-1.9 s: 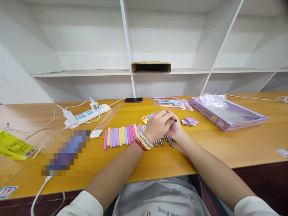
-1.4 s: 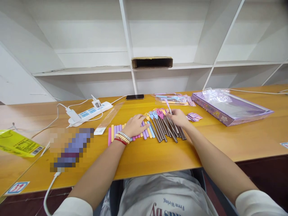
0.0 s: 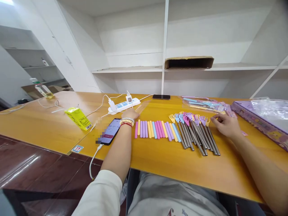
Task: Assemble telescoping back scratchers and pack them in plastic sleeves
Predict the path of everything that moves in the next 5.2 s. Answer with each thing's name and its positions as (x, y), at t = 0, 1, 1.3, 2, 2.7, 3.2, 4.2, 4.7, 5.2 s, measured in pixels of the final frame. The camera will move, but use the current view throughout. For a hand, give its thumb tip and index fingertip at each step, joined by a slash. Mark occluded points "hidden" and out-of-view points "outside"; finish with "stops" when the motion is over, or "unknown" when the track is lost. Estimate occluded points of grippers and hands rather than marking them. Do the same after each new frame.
clear plastic sleeve: (140, 109) (166, 81) (185, 104) (187, 130) (175, 166) (171, 165) (167, 161) (165, 161) (169, 164)
small purple header card: hidden (176, 120) (222, 120) (198, 118) (188, 125) (183, 128) stops
left hand: (139, 116)/(134, 114) (168, 105)/(168, 100) (174, 116)/(177, 102) (170, 108)/(175, 117) (183, 132)/(184, 129) (180, 136)/(182, 135) (185, 124)/(172, 130) (185, 128)/(173, 133) (185, 134)/(174, 135)
right hand: (211, 119)/(212, 121) (190, 126)/(190, 119) (203, 117)/(201, 116) (192, 120)/(192, 118) (183, 129)/(184, 121) (185, 126)/(182, 127) (187, 127)/(184, 125) (185, 128)/(185, 130) (186, 126)/(186, 129)

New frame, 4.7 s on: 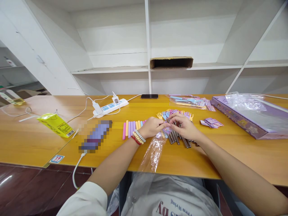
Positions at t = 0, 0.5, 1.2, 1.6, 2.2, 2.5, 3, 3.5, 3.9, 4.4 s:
clear plastic sleeve: (151, 159) (155, 161) (153, 163) (158, 160) (160, 154) (166, 153) (161, 154) (168, 152) (180, 145) (199, 132)
small purple header card: (167, 127) (167, 125) (175, 118) (211, 109) hidden hidden hidden hidden hidden hidden
left hand: (170, 125)/(160, 130) (171, 130)/(161, 133) (166, 128)/(161, 131) (164, 123)/(163, 122) (166, 123)/(165, 119) (174, 127)/(172, 126) (172, 124)/(169, 127) (169, 120)/(167, 126) (162, 112)/(162, 120) (163, 112)/(162, 106)
right hand: (170, 125)/(170, 127) (171, 123)/(172, 125) (178, 118)/(180, 119) (211, 107)/(212, 106) (206, 106)/(206, 109) (178, 116)/(173, 116) (171, 124)/(169, 121) (171, 121)/(170, 118) (166, 126)/(169, 110) (189, 121)/(183, 108)

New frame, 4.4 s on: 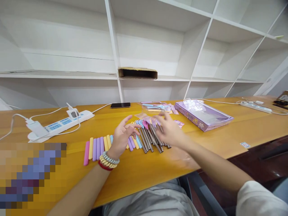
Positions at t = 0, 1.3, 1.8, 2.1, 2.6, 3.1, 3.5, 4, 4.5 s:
clear plastic sleeve: (167, 137) (194, 106) hidden hidden hidden hidden hidden hidden hidden
blue telescoping back scratcher: (153, 106) (153, 106) (153, 106) (153, 107) (144, 102) (127, 139) (122, 122) (117, 121) (120, 121)
clear plastic sleeve with purple header: hidden hidden (155, 106) (155, 107) (147, 103) (123, 141) (122, 120) (112, 119) (114, 118)
left hand: (133, 124)/(133, 117) (135, 130)/(135, 128) (130, 128)/(132, 128) (131, 128)/(134, 129) (125, 121)/(125, 120) (131, 128)/(135, 142) (129, 121)/(131, 126) (128, 120)/(130, 124) (132, 123)/(133, 124)
right hand: (159, 129)/(153, 117) (190, 111)/(193, 109) (160, 107)/(159, 104) (159, 110)/(158, 109) (155, 107)/(152, 104) (148, 126)/(143, 125) (145, 129)/(143, 120) (143, 131)/(141, 130) (143, 131)/(140, 127)

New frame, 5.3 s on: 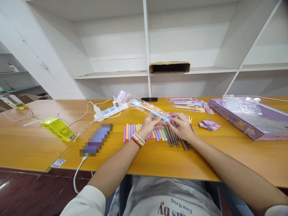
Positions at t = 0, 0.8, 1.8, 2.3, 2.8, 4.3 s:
blue telescoping back scratcher: (151, 111) (160, 116) (176, 104) (174, 102) (155, 115) (170, 108)
clear plastic sleeve with purple header: (144, 108) (146, 110) (139, 113) (141, 115) stops
left hand: (162, 117)/(162, 117) (153, 110)/(153, 113) (131, 107)/(130, 111) (128, 109)/(123, 108) (164, 117)/(165, 119) (135, 112)/(134, 115)
right hand: (170, 123)/(168, 121) (172, 124)/(171, 122) (186, 111)/(185, 113) (184, 111)/(184, 114) (166, 129)/(168, 131) (216, 98)/(214, 106)

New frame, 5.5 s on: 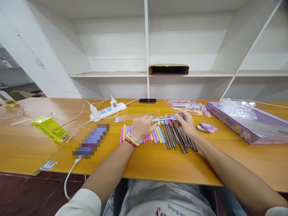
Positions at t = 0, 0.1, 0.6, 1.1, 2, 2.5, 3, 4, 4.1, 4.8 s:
blue telescoping back scratcher: (167, 119) (168, 119) (167, 120) (167, 123) (166, 121) (165, 107) (169, 108) (167, 118) (167, 119) (178, 112)
left hand: (156, 121)/(152, 122) (156, 122)/(151, 122) (154, 123)/(151, 124) (154, 130)/(154, 136) (161, 124)/(155, 123) (121, 109)/(122, 112) (114, 108)/(113, 112) (150, 122)/(148, 122) (152, 123)/(149, 124) (163, 122)/(163, 120)
right hand: (176, 115)/(177, 116) (176, 114)/(178, 116) (172, 117)/(174, 119) (172, 118)/(174, 120) (172, 114)/(173, 117) (209, 101)/(211, 103) (231, 101)/(230, 103) (175, 111)/(177, 116) (175, 112)/(177, 117) (178, 110)/(177, 109)

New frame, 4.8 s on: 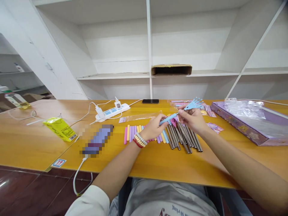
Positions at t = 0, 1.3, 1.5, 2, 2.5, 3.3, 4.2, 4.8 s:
blue telescoping back scratcher: (180, 112) (182, 132) (181, 129) (182, 120) (170, 126) (195, 112) (187, 114) (165, 122)
left hand: (165, 122)/(166, 120) (136, 120)/(136, 120) (143, 114)/(141, 113) (173, 128)/(172, 125) (169, 131)/(167, 127) (130, 114)/(130, 115) (140, 113)/(138, 116) (161, 123)/(159, 125)
right hand: (180, 110)/(180, 109) (180, 130)/(180, 132) (180, 126)/(180, 128) (181, 119)/(182, 121) (176, 109)/(180, 118) unknown

